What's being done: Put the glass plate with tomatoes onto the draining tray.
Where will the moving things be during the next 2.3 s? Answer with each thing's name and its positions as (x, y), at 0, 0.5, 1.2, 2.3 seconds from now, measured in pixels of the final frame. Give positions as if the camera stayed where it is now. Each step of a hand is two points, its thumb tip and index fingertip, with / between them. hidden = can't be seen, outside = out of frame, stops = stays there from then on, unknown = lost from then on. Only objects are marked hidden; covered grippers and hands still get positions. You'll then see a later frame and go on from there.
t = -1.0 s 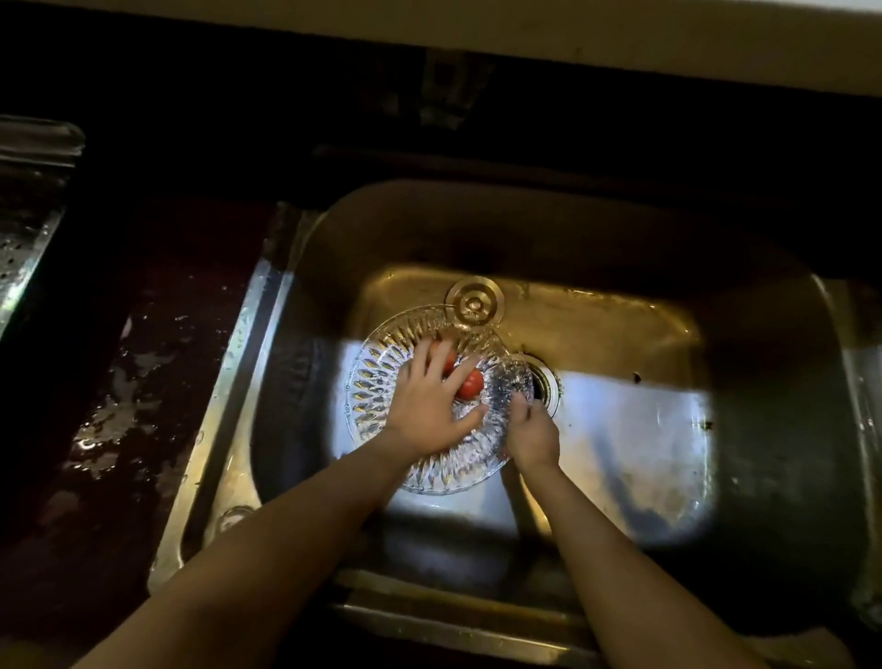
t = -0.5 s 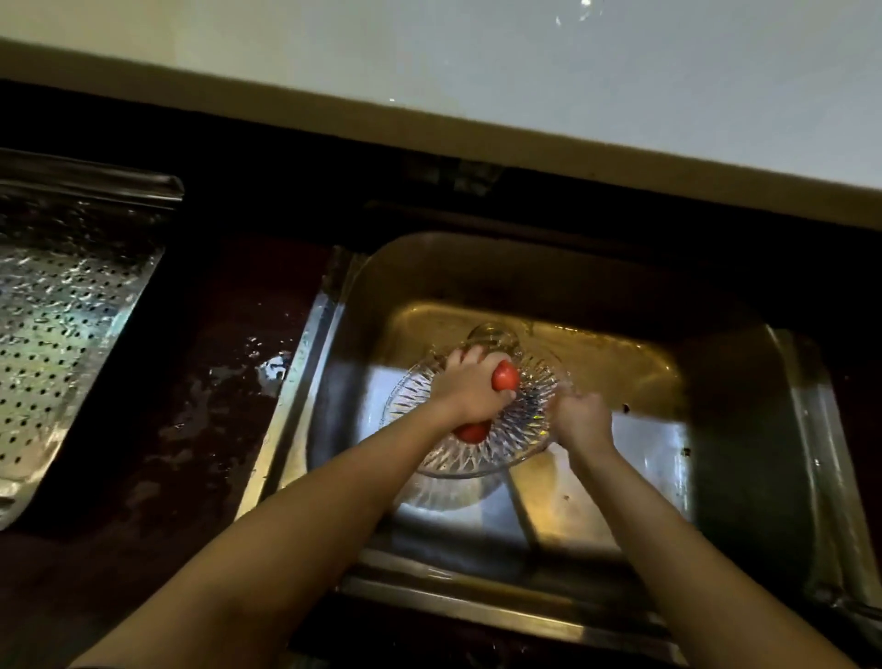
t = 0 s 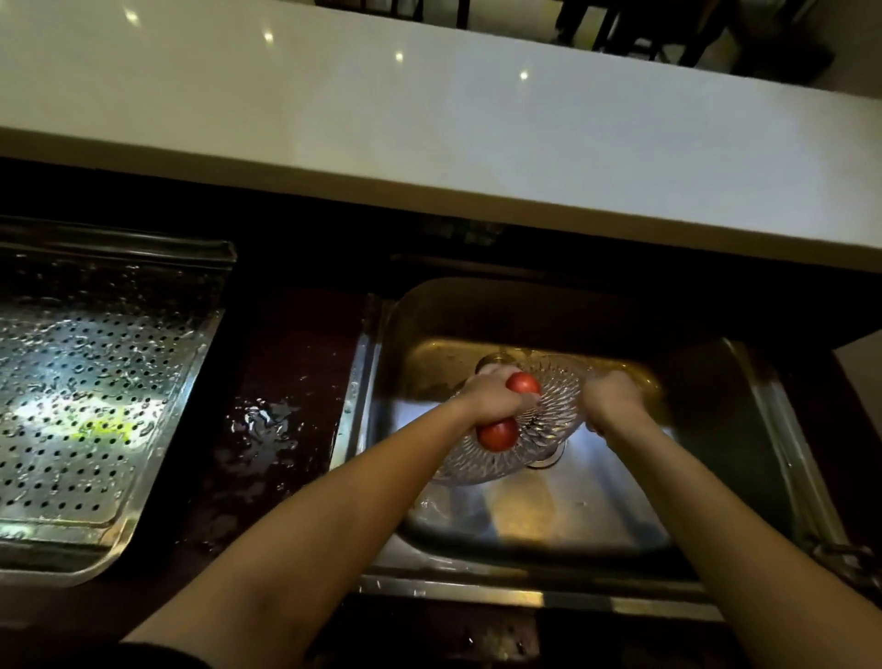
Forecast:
cut-glass plate: (504, 421) (509, 405) (114, 381) (69, 343)
red tomatoes: (509, 410) (503, 395) (133, 358) (99, 327)
left hand: (538, 399)/(521, 373) (538, 378)/(512, 352) (173, 342)/(136, 290) (114, 341)/(106, 297)
right hand: (591, 396)/(580, 410) (593, 365)/(587, 381) (245, 325)/(224, 366) (146, 362)/(191, 352)

